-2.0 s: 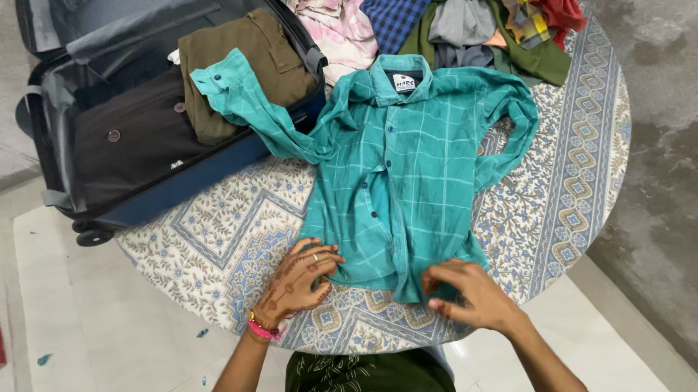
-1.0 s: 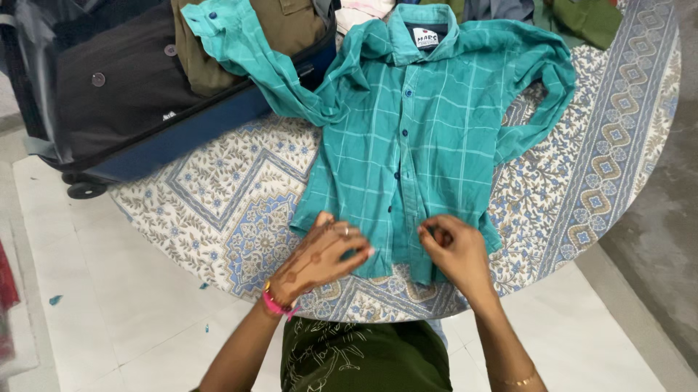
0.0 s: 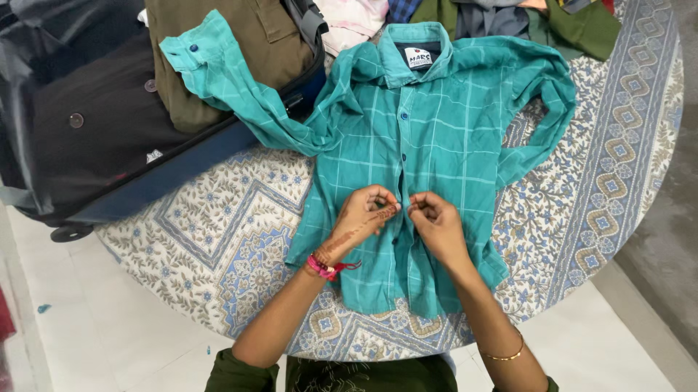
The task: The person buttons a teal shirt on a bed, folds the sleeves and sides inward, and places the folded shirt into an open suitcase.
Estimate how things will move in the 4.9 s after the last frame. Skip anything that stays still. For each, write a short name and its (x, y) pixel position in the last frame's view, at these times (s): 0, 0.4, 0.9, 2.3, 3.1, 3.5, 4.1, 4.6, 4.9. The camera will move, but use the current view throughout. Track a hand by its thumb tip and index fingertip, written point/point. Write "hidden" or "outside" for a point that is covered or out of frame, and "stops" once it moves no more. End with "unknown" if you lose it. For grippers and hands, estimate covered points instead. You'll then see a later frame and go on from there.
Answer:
left hand: (398, 207)/(395, 205) (398, 206)/(395, 204) (397, 201)/(395, 200) (394, 236)/(390, 231) (401, 243)/(400, 235) (398, 243)/(398, 236) (395, 237)/(399, 231) (392, 235)/(392, 227) (391, 236)/(384, 219)
right hand: (413, 208)/(410, 202) (412, 211)/(408, 204) (401, 212)/(403, 204) (419, 248)/(419, 248) (424, 241)/(431, 243) (403, 243)/(412, 239) (404, 245)/(407, 236) (397, 244)/(400, 234) (395, 247)/(399, 236)

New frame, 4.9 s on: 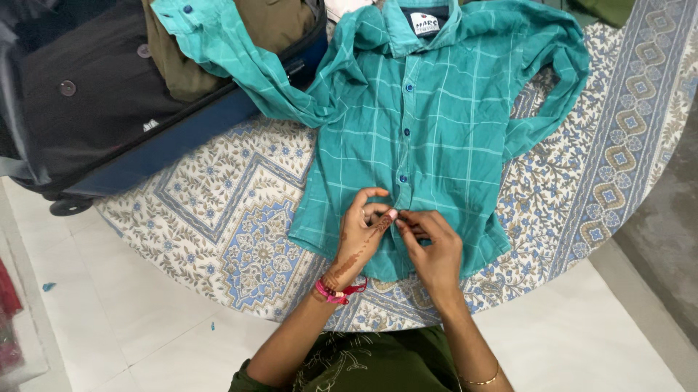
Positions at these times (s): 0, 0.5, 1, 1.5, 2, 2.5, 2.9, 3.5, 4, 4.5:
teal checked shirt: (410, 137) (417, 145) (419, 153) (426, 152) (450, 118) outside (462, 107) (476, 119) (458, 125) (439, 128)
left hand: (395, 214)/(388, 196) (364, 226)/(350, 198) (397, 165)/(385, 154) (505, 26)/outside outside outside (312, 174)/(310, 156) (350, 199)/(344, 188) (327, 172)/(320, 159) (334, 211)/(320, 179)
right hand: (399, 223)/(404, 213) (486, 206)/(525, 196) (495, 220)/(484, 235) (489, 226)/(484, 212) (589, 174)/(577, 170) outside (622, 176)/(609, 173) (545, 212)/(543, 203) (440, 155)/(428, 114) (419, 147)/(421, 100)

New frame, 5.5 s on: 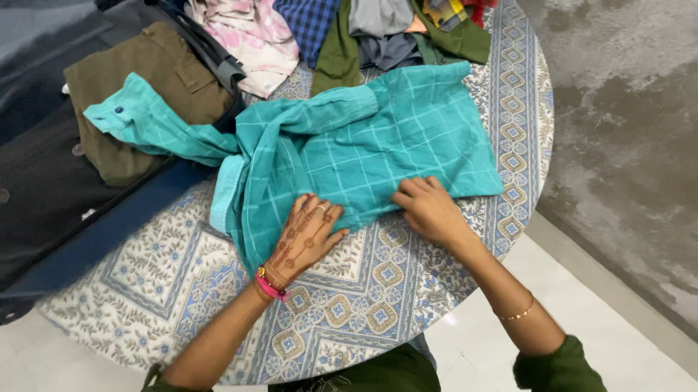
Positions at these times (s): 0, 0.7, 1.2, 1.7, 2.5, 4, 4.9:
teal checked shirt: (349, 152) (361, 170) (353, 164) (351, 161) (352, 172) (342, 174) (339, 170)
left hand: (346, 233)/(343, 209) (347, 271)/(357, 250) (327, 197)/(320, 175) (326, 226)/(347, 203) (253, 260)/(254, 260) (301, 281)/(288, 244) (407, 178)/(408, 168)
right hand: (409, 212)/(396, 201) (529, 212)/(495, 199) (494, 160)/(496, 156) (473, 170)/(470, 151) (369, 64)/(373, 58) (490, 153)/(475, 125) (468, 164)/(475, 155)

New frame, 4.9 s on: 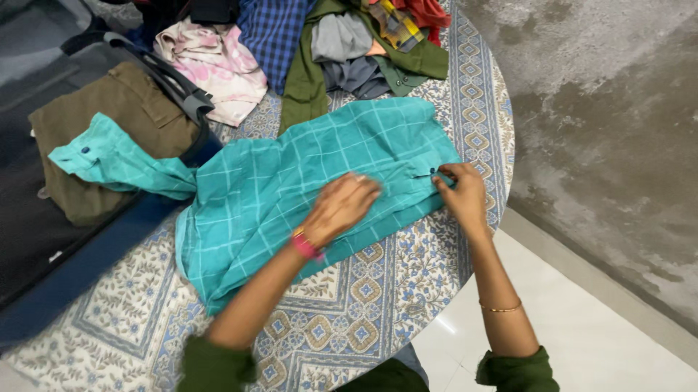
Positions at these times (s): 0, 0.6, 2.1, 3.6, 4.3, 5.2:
left hand: (376, 197)/(376, 187) (428, 170)/(425, 166) (432, 181)/(426, 160) (427, 179)/(426, 156) (426, 173)/(424, 158) (430, 179)/(423, 156)

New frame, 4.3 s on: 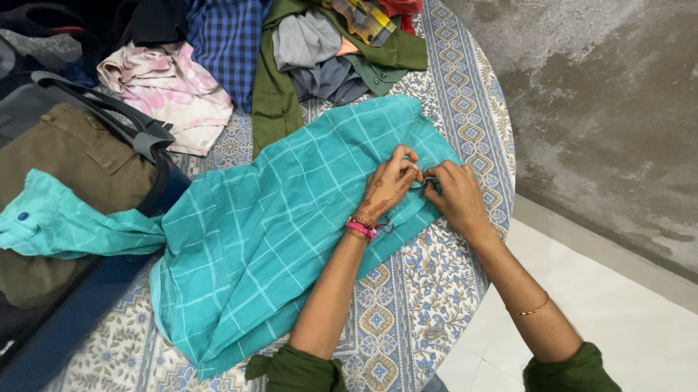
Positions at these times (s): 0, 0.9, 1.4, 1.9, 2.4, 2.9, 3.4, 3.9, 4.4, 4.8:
left hand: (420, 173)/(416, 157) (425, 179)/(415, 155) (420, 178)/(409, 157) (423, 168)/(415, 152) (421, 175)/(417, 172) (422, 194)/(413, 179) (425, 188)/(407, 189) (420, 175)/(413, 141) (405, 175)/(399, 145) (266, 160)/(251, 139)
right hand: (428, 187)/(430, 174) (430, 185)/(434, 172) (431, 185)/(432, 175) (436, 171)/(439, 164) (435, 183)/(432, 176) (439, 183)/(434, 175) (440, 177)/(435, 172) (425, 180)/(423, 151) (413, 177)/(414, 150) (387, 120)/(384, 103)

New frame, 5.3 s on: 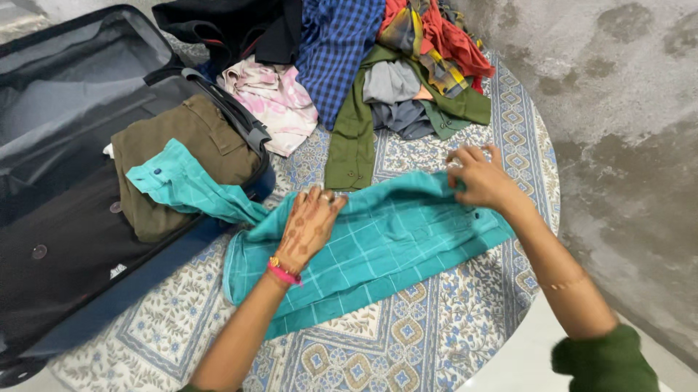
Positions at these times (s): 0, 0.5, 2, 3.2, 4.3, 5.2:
teal checked shirt: (360, 248) (369, 253) (352, 227) (375, 242) (350, 249) (374, 250)
left hand: (328, 215)/(343, 198) (324, 241)/(323, 201) (292, 150)/(295, 136) (374, 238)/(360, 208) (358, 283)/(370, 263) (276, 298)/(269, 291)
right hand: (460, 196)/(457, 187) (463, 188)/(451, 175) (443, 140)/(447, 133) (407, 200)/(419, 171) (345, 194)/(327, 145) (413, 264)/(383, 231)

